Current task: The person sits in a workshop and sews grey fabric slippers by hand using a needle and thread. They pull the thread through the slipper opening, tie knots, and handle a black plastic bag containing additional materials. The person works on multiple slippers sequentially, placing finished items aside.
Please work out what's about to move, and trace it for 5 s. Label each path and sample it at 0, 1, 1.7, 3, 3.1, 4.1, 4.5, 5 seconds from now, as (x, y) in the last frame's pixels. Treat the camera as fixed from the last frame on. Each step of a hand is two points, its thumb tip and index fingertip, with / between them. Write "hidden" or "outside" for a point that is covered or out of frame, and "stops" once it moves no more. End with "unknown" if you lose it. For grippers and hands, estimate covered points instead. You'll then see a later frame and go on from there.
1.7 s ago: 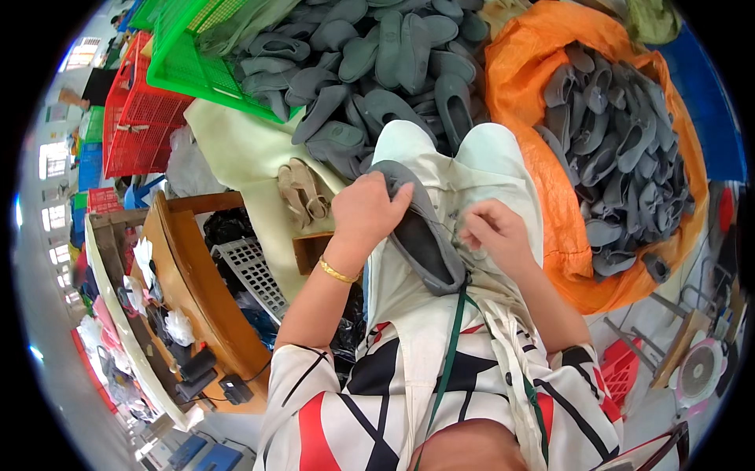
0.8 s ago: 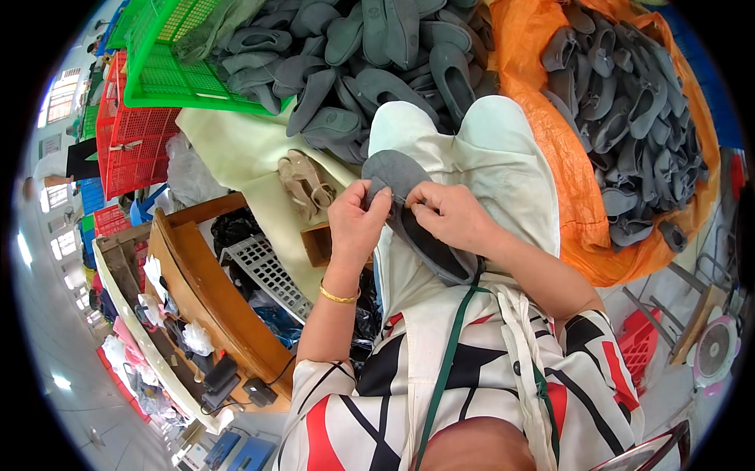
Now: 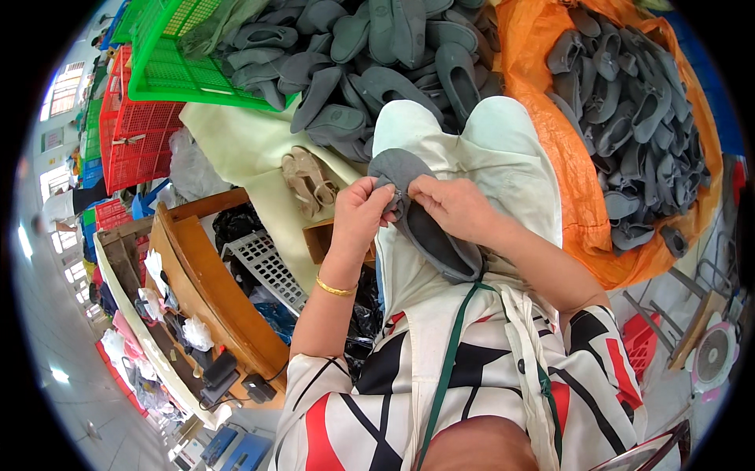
grey fabric slipper: (425, 219) (429, 225) (430, 221) (425, 219) (425, 219) (448, 271) stops
sewing needle with thread: (403, 193) hidden (406, 162) (405, 120) (411, 125) hidden hidden (472, 253)
left hand: (390, 185)/(394, 193) (391, 185)/(396, 189) (387, 191)/(386, 212) (402, 200)/(384, 171) (403, 200)/(385, 171) (462, 234)/(478, 217) (483, 238)/(466, 241) (465, 224)/(457, 232)
right hand: (419, 197)/(417, 194) (408, 181)/(412, 179) (412, 152)/(408, 165) (428, 114)/(424, 130) (425, 114)/(418, 132) (501, 263)/(496, 270) (511, 286)/(520, 282) (516, 271)/(511, 267)

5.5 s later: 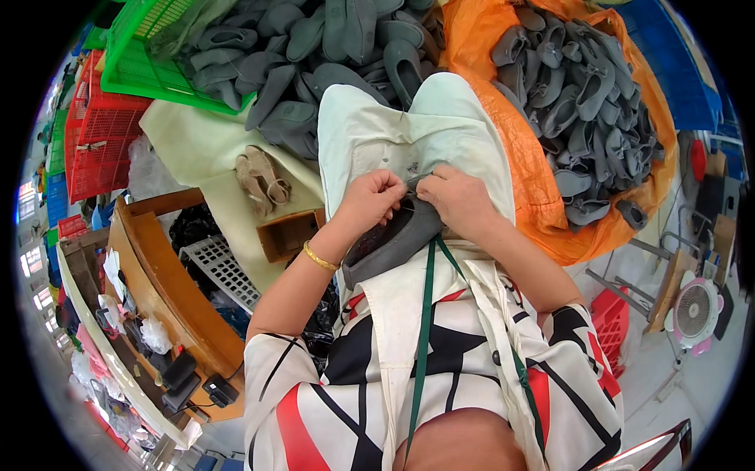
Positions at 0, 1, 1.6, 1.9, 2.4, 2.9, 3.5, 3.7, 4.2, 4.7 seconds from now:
grey fabric slipper: (396, 238) (403, 231) (403, 233) (405, 232) (405, 235) (399, 236) (412, 228) (414, 227) (410, 225) (416, 218)
sewing needle with thread: (412, 193) (555, 192) (497, 195) (458, 198) (433, 206) (414, 194) (584, 142) hidden hidden hidden
left hand: (407, 189)/(405, 196) (416, 193)/(413, 183) (414, 191)/(411, 182) (412, 196)/(408, 199) (412, 192)/(411, 197) (407, 191)/(407, 195) (417, 197)/(415, 194) (417, 198)/(415, 197) (426, 186)/(418, 185) (438, 180)/(432, 176)
right hand: (427, 195)/(429, 193) (566, 187)/(565, 192) (573, 197)/(575, 191) (465, 206)/(468, 198) (445, 216)/(444, 209) (429, 193)/(426, 190) (587, 146)/(582, 146) (592, 159)/(589, 150) (617, 151)/(610, 151) (683, 155)/(674, 164)

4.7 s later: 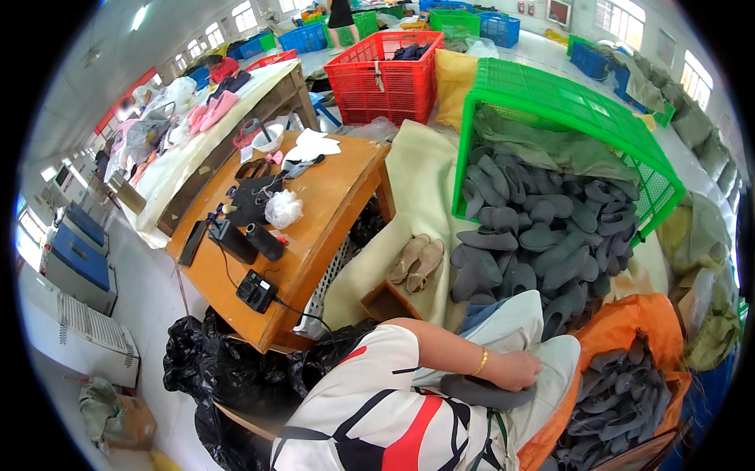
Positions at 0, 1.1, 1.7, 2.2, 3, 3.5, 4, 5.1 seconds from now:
grey fabric slipper: (484, 392) (477, 385) (476, 390) (481, 390) (482, 387) (489, 391) (511, 378) (512, 370)
sewing needle with thread: hidden hidden hidden hidden hidden (517, 404) outside hidden
small metal pliers on a green strap: hidden hidden (524, 388) (512, 388) (498, 405) (488, 400) stops
left hand: (519, 387)/(517, 382) (513, 376)/(511, 373) (512, 375)/(510, 376) (513, 375)/(510, 377) (514, 371)/(513, 372) (498, 388)/(490, 386) (496, 391)/(496, 385) (511, 387)/(512, 387)
right hand: (648, 463)/(639, 467) (476, 411)/(491, 422) (529, 395)/(530, 392) (517, 389)/(525, 396) (507, 400)/(516, 398) (518, 417)/(524, 413) outside/(602, 470) (529, 399)/(517, 406)

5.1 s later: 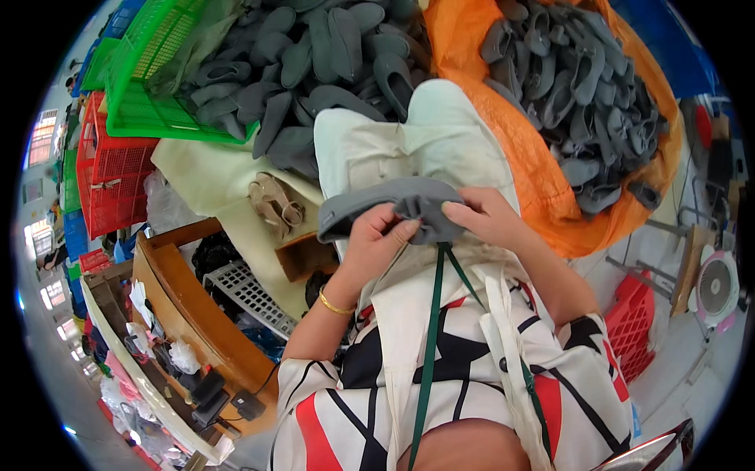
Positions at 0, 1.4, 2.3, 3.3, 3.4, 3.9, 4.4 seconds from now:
black plastic bag: (319, 288) (319, 288) (319, 288) (329, 319) (327, 318) (320, 326) (336, 330)
left hand: (414, 224)/(418, 218) (330, 218)/(331, 224) (314, 214)/(319, 221) (349, 326)/(332, 334) (347, 322)/(337, 327) (339, 342)/(327, 358) (346, 353)/(344, 355)
right hand: (451, 203)/(454, 214) (462, 109)/(466, 108) (456, 112)/(458, 120) (447, 123)/(452, 121) (448, 124)/(453, 121) (448, 123)/(451, 120) (440, 131)/(440, 128)

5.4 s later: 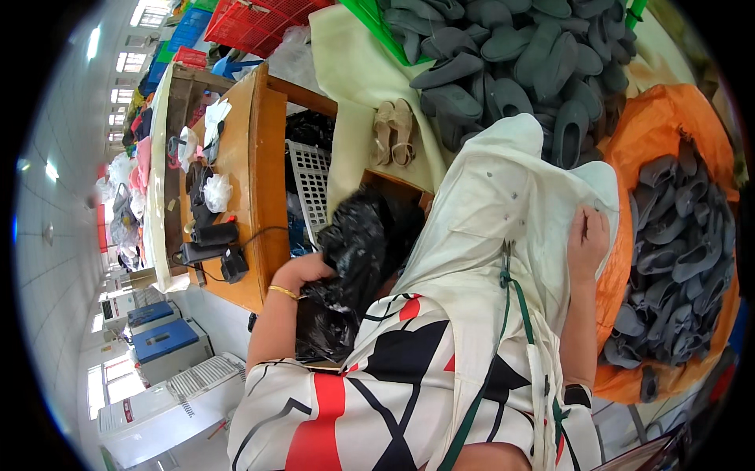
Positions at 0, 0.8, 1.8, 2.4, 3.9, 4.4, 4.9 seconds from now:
black plastic bag: (352, 261) (343, 123) (376, 124) (375, 122) (373, 136) (377, 130) (373, 116)
left hand: (333, 277)/(338, 265) (325, 138)/(337, 129) (386, 140)/(390, 149) (383, 133)/(401, 153) (365, 161)/(354, 151) (416, 138)/(416, 138) (390, 115)/(392, 116)
right hand: (581, 213)/(582, 209) (581, 211)/(582, 209) (504, 137)/(504, 131) (413, 161)/(412, 156) (431, 123)/(433, 126) (417, 130)/(433, 128) (430, 139)/(436, 139)

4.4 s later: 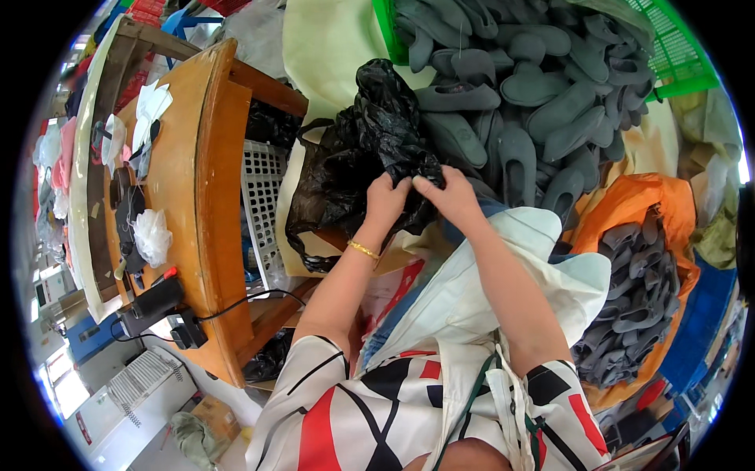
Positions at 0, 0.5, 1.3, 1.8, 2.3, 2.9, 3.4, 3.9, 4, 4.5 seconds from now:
black plastic bag: (366, 162) (365, 144) (365, 162) (369, 163) (369, 155) (371, 158) (365, 165) (364, 158) (365, 159) (374, 163)
left hand: (408, 179)/(406, 175) (392, 154)/(392, 152) (369, 182)/(367, 190) (395, 160)/(395, 163) (405, 181)/(405, 181) (353, 215)/(338, 187) (389, 186)/(383, 182) (397, 185)/(387, 164) (407, 195)/(396, 177) (382, 187)/(374, 176)
right hand: (420, 179)/(434, 174) (424, 183)/(429, 181) (430, 179)/(436, 175) (436, 203)/(443, 201) (419, 193)/(436, 171) (451, 167)/(458, 165) (444, 164)/(450, 164) (432, 164)/(436, 165) (430, 168)/(435, 168) (436, 153)/(437, 154)

